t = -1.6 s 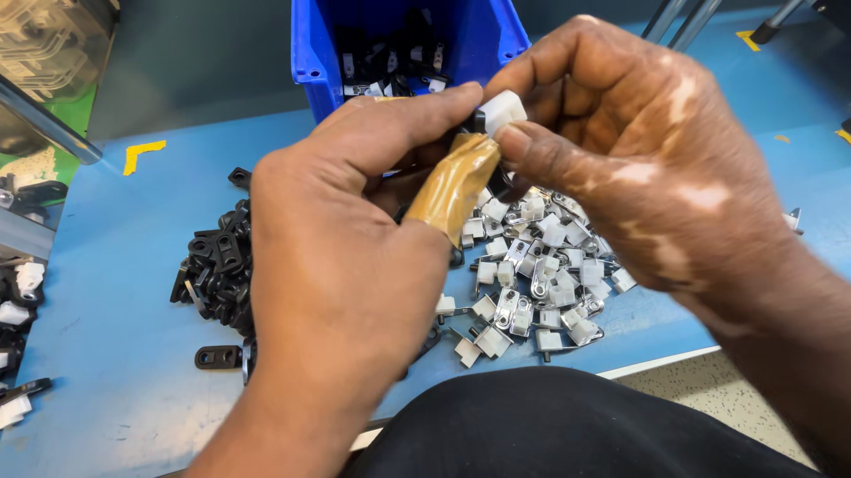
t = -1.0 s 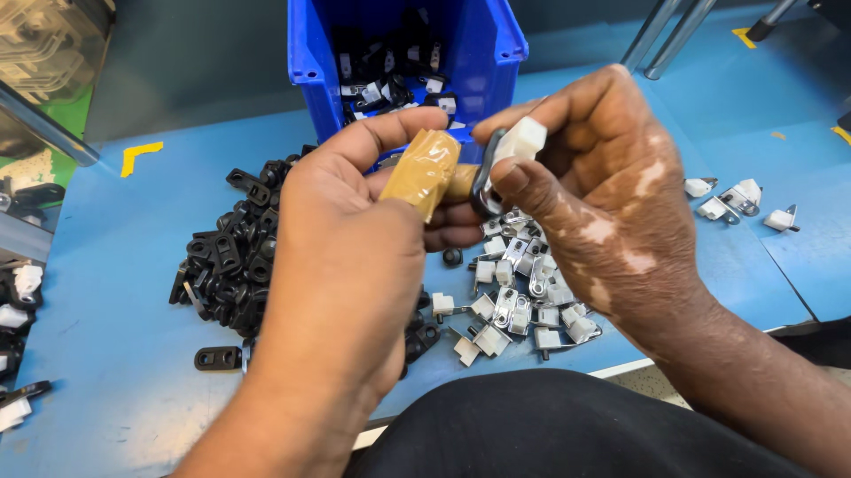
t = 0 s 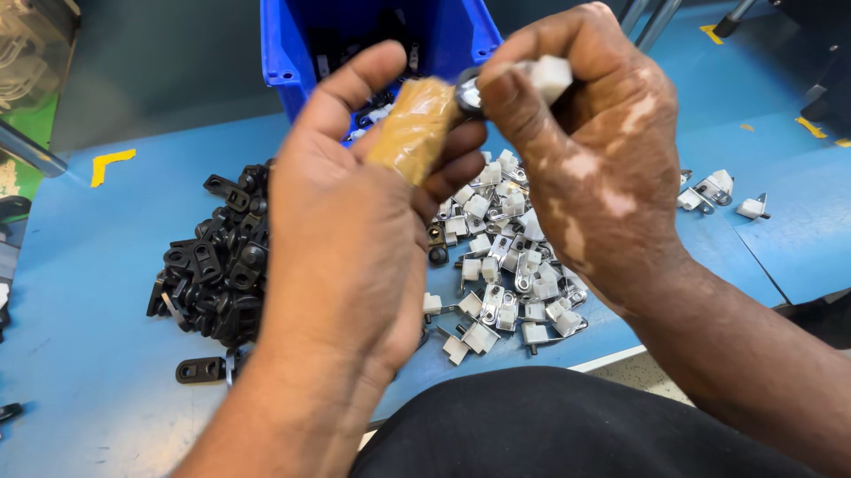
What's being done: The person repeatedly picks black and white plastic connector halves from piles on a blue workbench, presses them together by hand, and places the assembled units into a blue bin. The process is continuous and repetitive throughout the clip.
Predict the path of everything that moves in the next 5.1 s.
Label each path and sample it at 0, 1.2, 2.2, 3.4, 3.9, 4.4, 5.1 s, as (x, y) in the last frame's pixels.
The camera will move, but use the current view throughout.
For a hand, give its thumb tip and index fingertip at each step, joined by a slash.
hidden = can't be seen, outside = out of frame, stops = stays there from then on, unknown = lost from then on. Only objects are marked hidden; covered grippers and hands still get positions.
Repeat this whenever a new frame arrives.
white connector half with metal tab: (543, 80) (507, 155) hidden hidden hidden hidden hidden
black plastic connector half: (468, 90) (532, 120) hidden hidden hidden hidden hidden
white connector half with metal tab: (432, 304) (432, 304) (432, 304) (475, 196) (477, 198) (469, 135) (533, 101)
black plastic connector half: hidden hidden hidden (445, 234) (434, 207) (438, 126) (481, 124)
left hand: (434, 120)/(402, 69) (479, 99)/(466, 59) (406, 265)/(408, 247) (424, 215)/(441, 188) (418, 212)/(447, 201) (438, 183)/(428, 101) (448, 123)/(432, 89)
right hand: (485, 99)/(498, 87) (468, 203)/(553, 85) (440, 305)/(436, 280) (477, 217)/(480, 171) (480, 211)/(474, 169) (485, 178)/(483, 114) (512, 149)/(562, 88)

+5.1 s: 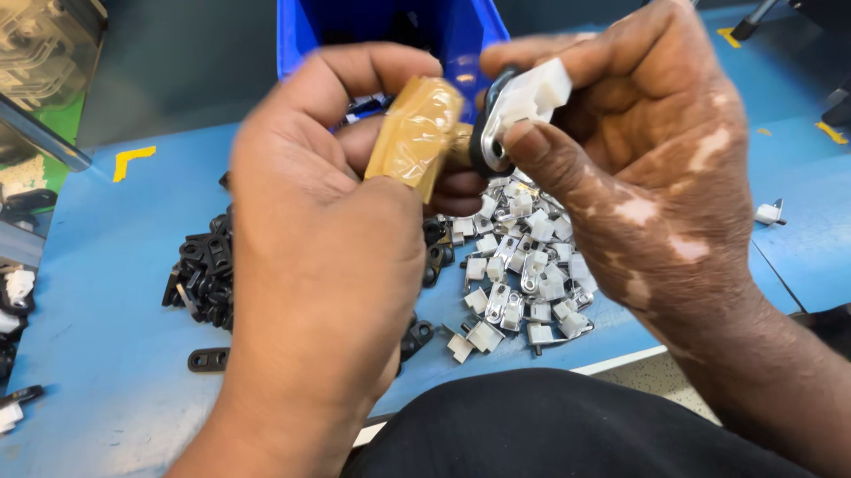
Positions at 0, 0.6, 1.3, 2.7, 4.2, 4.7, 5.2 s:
white connector half with metal tab: (532, 97) (509, 101) (545, 116) hidden hidden hidden hidden
black plastic connector half: (487, 122) (480, 110) (481, 103) hidden hidden hidden hidden
white connector half with metal tab: hidden hidden hidden hidden (493, 175) (486, 161) (478, 142)
black plastic connector half: hidden hidden hidden hidden (455, 193) (474, 191) (473, 190)
left hand: (454, 122)/(440, 89) (474, 126)/(444, 84) (449, 123)/(425, 86) (427, 282)/(415, 263) (428, 202)/(455, 193) (444, 169)/(465, 152) (458, 128)/(463, 112)
right hand: (516, 146)/(566, 88) (488, 140)/(534, 82) (498, 119)/(521, 101) (474, 157)/(471, 119) (498, 201)/(483, 165) (487, 178)/(481, 153) (487, 158)/(485, 119)

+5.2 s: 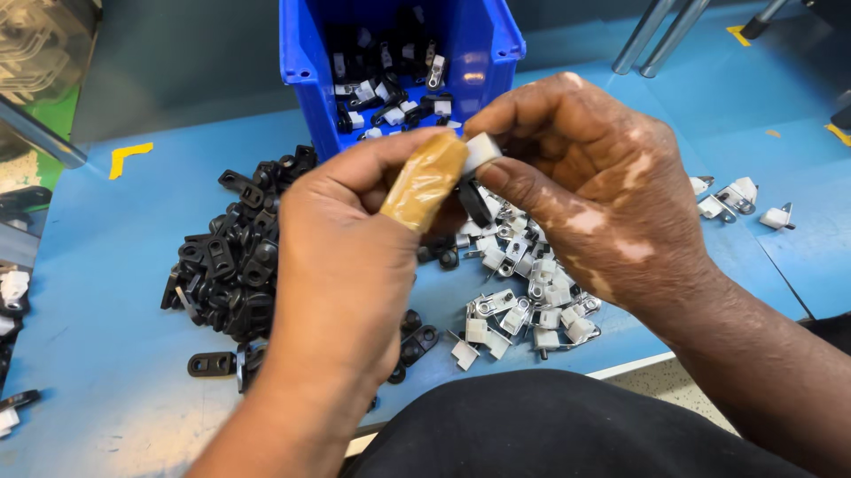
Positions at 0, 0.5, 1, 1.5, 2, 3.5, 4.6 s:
white connector half with metal tab: (479, 153) (478, 151) (507, 123) (547, 115) (530, 146) hidden hidden
black plastic connector half: (473, 202) (457, 200) (477, 164) (488, 123) (500, 116) hidden hidden
white connector half with metal tab: (476, 329) (476, 329) (476, 329) (476, 329) (476, 329) hidden (511, 218)
left hand: (458, 140)/(464, 122) (436, 172)/(433, 145) (446, 170)/(444, 142) (458, 130)/(449, 79) (477, 112)/(468, 66) (414, 334)/(420, 311) (465, 246)/(457, 209)
right hand: (487, 170)/(486, 129) (479, 190)/(500, 128) (500, 157)/(537, 95) (499, 141)/(517, 98) (516, 184)/(539, 129) (474, 336)/(459, 305) (515, 234)/(501, 202)

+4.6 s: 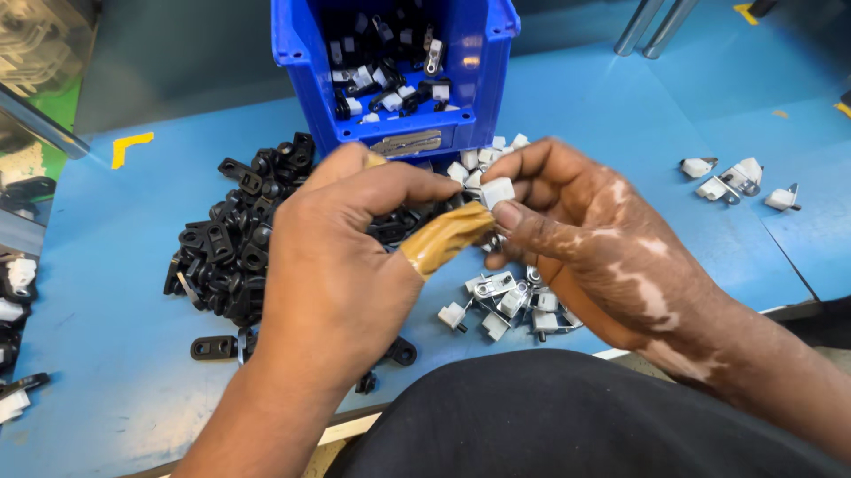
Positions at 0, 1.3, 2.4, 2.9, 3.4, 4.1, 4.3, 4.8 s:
white connector half with metal tab: (496, 194) (456, 132) (515, 88) (481, 138) (484, 158) (454, 182) (460, 219) hidden
black plastic connector half: (445, 206) (443, 174) (459, 92) (468, 115) (477, 134) (453, 155) (449, 216) hidden
left hand: (452, 225)/(444, 188) (421, 166)/(416, 111) (448, 46)/(418, 1) (452, 78)/(445, 20) (440, 168)/(442, 127) (388, 221)/(425, 172) (373, 249)/(416, 208) (407, 275)/(400, 252)
right hand: (503, 212)/(490, 181) (455, 176)/(477, 105) (455, 75)/(480, 57) (450, 195)/(517, 103) (465, 224)/(511, 147) (428, 234)/(484, 155) (451, 247)/(458, 190) (442, 293)/(444, 275)

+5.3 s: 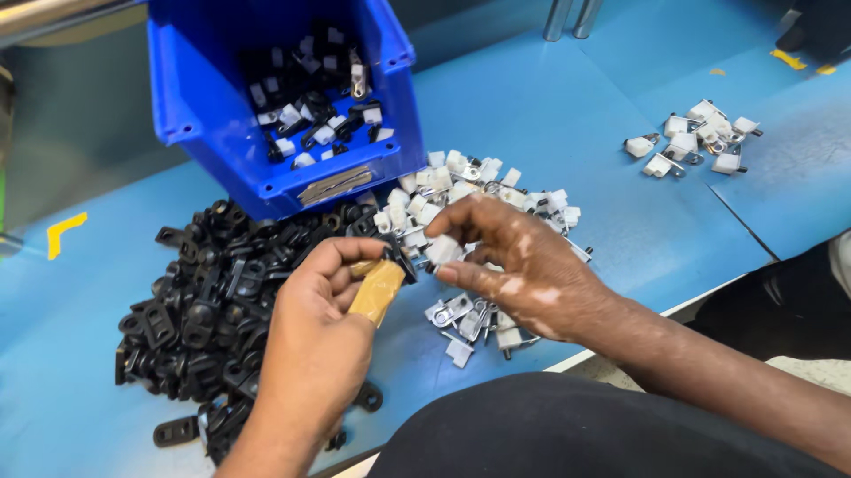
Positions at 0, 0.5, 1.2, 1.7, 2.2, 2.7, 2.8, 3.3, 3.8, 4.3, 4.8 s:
white connector half with metal tab: (443, 251) (288, 282) (87, 315) (101, 306) (100, 335) (272, 311) (285, 312) (148, 260) (99, 283) (184, 270) (183, 243)
black plastic connector half: (399, 259) (301, 294) (160, 327) (171, 312) (132, 313) outside outside (25, 278) (32, 296) outside outside
left hand: (383, 301)/(389, 246) (262, 311)/(286, 273) (112, 341)/(148, 297) (128, 331)/(158, 282) (86, 343)/(119, 284) outside outside (29, 315)/(11, 263) (13, 330)/(12, 268) outside outside
right hand: (440, 278)/(437, 238) (309, 305)/(314, 255) (117, 342)/(138, 286) (132, 332)/(151, 276) (146, 358)/(181, 299) (309, 326)/(333, 285) (319, 329)/(345, 286) (226, 269)/(253, 211) (190, 290)/(211, 238) (235, 274)/(276, 239) (236, 253)/(279, 225)

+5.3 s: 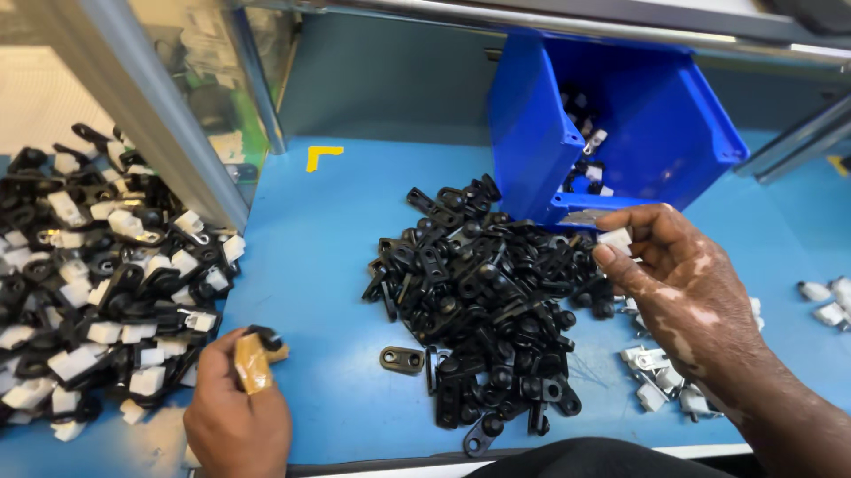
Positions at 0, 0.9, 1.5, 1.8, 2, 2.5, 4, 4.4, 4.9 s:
white connector half with metal tab: (614, 242) (786, 262) (726, 260) (741, 265) (739, 259) (782, 271) (773, 281) (813, 277) (796, 294)
black plastic connector half: (265, 339) (732, 271) (729, 297) (712, 269) (712, 287) (747, 297) (740, 284) (792, 252) (778, 268)
left hand: (254, 340)/(242, 328) (713, 260)/(735, 265) (700, 286)/(725, 255) (670, 283)/(688, 238) (681, 278)/(684, 258) (731, 285)/(727, 258) (720, 267)/(742, 222) (742, 265)/(751, 230) (725, 304)/(729, 260)
right hand: (598, 255)/(604, 239) (794, 284)/(791, 252) (738, 280)/(720, 256) (759, 282)/(753, 249) (747, 292)/(755, 258) (772, 294)/(795, 265) (774, 283)/(778, 259) (791, 305)/(834, 269) (735, 334)/(751, 289)

